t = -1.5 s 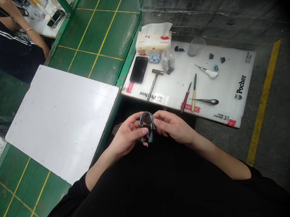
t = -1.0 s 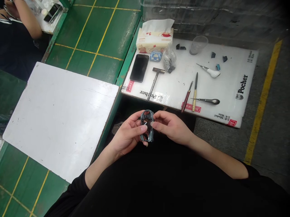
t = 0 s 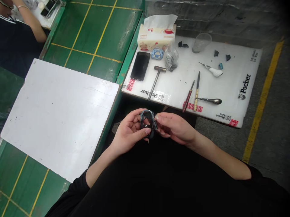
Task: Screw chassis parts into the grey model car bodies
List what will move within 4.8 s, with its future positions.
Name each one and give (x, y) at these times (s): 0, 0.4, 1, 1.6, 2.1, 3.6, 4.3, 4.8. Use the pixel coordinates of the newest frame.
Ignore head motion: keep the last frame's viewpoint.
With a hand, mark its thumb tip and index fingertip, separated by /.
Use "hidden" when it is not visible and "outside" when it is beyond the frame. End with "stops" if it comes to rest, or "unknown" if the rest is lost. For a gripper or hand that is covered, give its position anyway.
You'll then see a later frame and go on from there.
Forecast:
grey model car body: (148, 124) (147, 123) (147, 123) (146, 124) (149, 127) (152, 145) (154, 142) (151, 131)
left hand: (151, 130)/(146, 111) (151, 129)/(145, 110) (153, 131)/(145, 112) (152, 131)/(144, 113) (151, 127)/(151, 114) (150, 147)/(145, 151) (153, 147)/(149, 144) (154, 136)/(152, 124)
right hand: (154, 119)/(157, 127) (153, 127)/(156, 127) (153, 128)/(158, 128) (152, 127)/(157, 129) (154, 125)/(157, 129) (161, 159)/(158, 140) (160, 153)/(160, 140) (157, 127)/(155, 125)

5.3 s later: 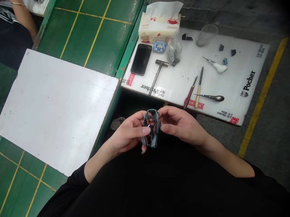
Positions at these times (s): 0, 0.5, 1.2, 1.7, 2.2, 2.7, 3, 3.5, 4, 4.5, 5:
grey model car body: (151, 128) (151, 127) (151, 127) (150, 126) (149, 125) (150, 127) (151, 129) (152, 128) (153, 129) (149, 122) (149, 122)
left hand: (152, 128)/(154, 119) (153, 127)/(153, 119) (155, 132)/(151, 122) (153, 133)/(149, 122) (154, 134)/(148, 122) (152, 131)/(149, 122) (153, 133)/(151, 122) (153, 131)/(153, 121) (154, 138)/(152, 124) (150, 127)/(146, 118) (151, 128)/(147, 119)
right hand: (158, 129)/(155, 121) (158, 123)/(156, 121) (155, 129)/(158, 126) (158, 127)/(160, 129) (155, 128)/(160, 128) (156, 126)/(159, 129) (156, 127)/(159, 131) (158, 127)/(160, 128) (159, 126)/(161, 128) (154, 130)/(157, 124) (155, 129)/(155, 124)

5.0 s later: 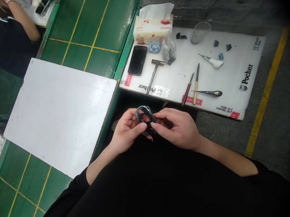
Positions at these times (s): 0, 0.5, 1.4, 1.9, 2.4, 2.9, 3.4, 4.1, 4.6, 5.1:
grey model car body: (146, 119) (147, 122) (150, 128) (150, 129) (149, 129) (150, 128) (148, 126) (147, 122) (150, 124) (151, 123)
left hand: (147, 124)/(143, 116) (146, 122)/(146, 116) (150, 131)/(152, 122) (151, 129)/(151, 122) (149, 125)/(151, 121) (149, 125)/(151, 120) (150, 123)/(152, 117) (145, 116)/(150, 116) (150, 119)/(152, 116) (149, 117)/(154, 116)
right hand: (152, 125)/(152, 121) (152, 121)/(151, 116) (153, 129)/(157, 128) (153, 130)/(160, 129) (153, 131)/(157, 126) (153, 126)/(156, 125) (151, 123)/(157, 125) (151, 125)/(154, 127) (154, 127)/(156, 129) (156, 124)/(157, 129)

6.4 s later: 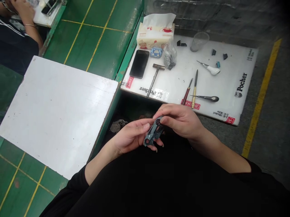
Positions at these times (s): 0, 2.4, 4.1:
grey model car body: (153, 132) (136, 119) (133, 109)
metal-handled screwdriver: (207, 98) (174, 110) (160, 112)
left hand: (150, 123)/(161, 125) (133, 131)/(138, 103) (142, 127)/(128, 96)
right hand: (157, 118)/(152, 120) (163, 123)/(159, 99) (154, 126)/(151, 112)

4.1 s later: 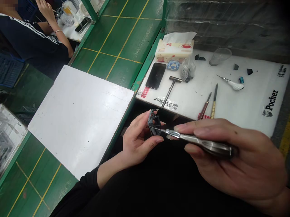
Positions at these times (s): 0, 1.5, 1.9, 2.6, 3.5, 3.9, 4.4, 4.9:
grey model car body: (155, 124) (152, 126) (155, 130) (152, 130) (155, 136) stops
metal-handled screwdriver: (195, 140) hidden hidden hidden hidden hidden (191, 150) (181, 149)
left hand: (163, 143)/(152, 112) (161, 146)/(147, 112) (158, 149)/(156, 115) (139, 122)/(153, 119) (157, 145)/(152, 126) (161, 146)/(153, 129) stops
right hand: (180, 148)/(186, 139) (177, 151)/(184, 147) (177, 149)/(185, 144) (176, 146)/(183, 138) (174, 151)/(179, 147) (173, 155)/(179, 149) (176, 150)/(183, 142) (174, 148)/(179, 137)

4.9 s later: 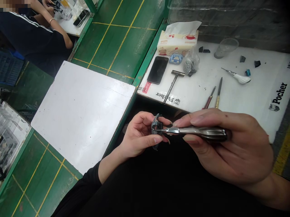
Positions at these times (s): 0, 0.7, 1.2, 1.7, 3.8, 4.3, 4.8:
grey model car body: (157, 130) (148, 128) (161, 140) (161, 136) (168, 132) (164, 134) (171, 133)
metal-handled screwdriver: hidden (236, 97) (237, 106) (239, 110) stops
left hand: (163, 138)/(154, 123) (153, 130)/(147, 117) (162, 147)/(160, 133) (166, 149)/(160, 132) (172, 143)/(168, 121) (168, 145)/(161, 124) (174, 150)/(168, 122)
right hand: (179, 139)/(186, 126) (229, 101)/(232, 97) (225, 112)/(223, 108) (166, 136)/(162, 133) unknown

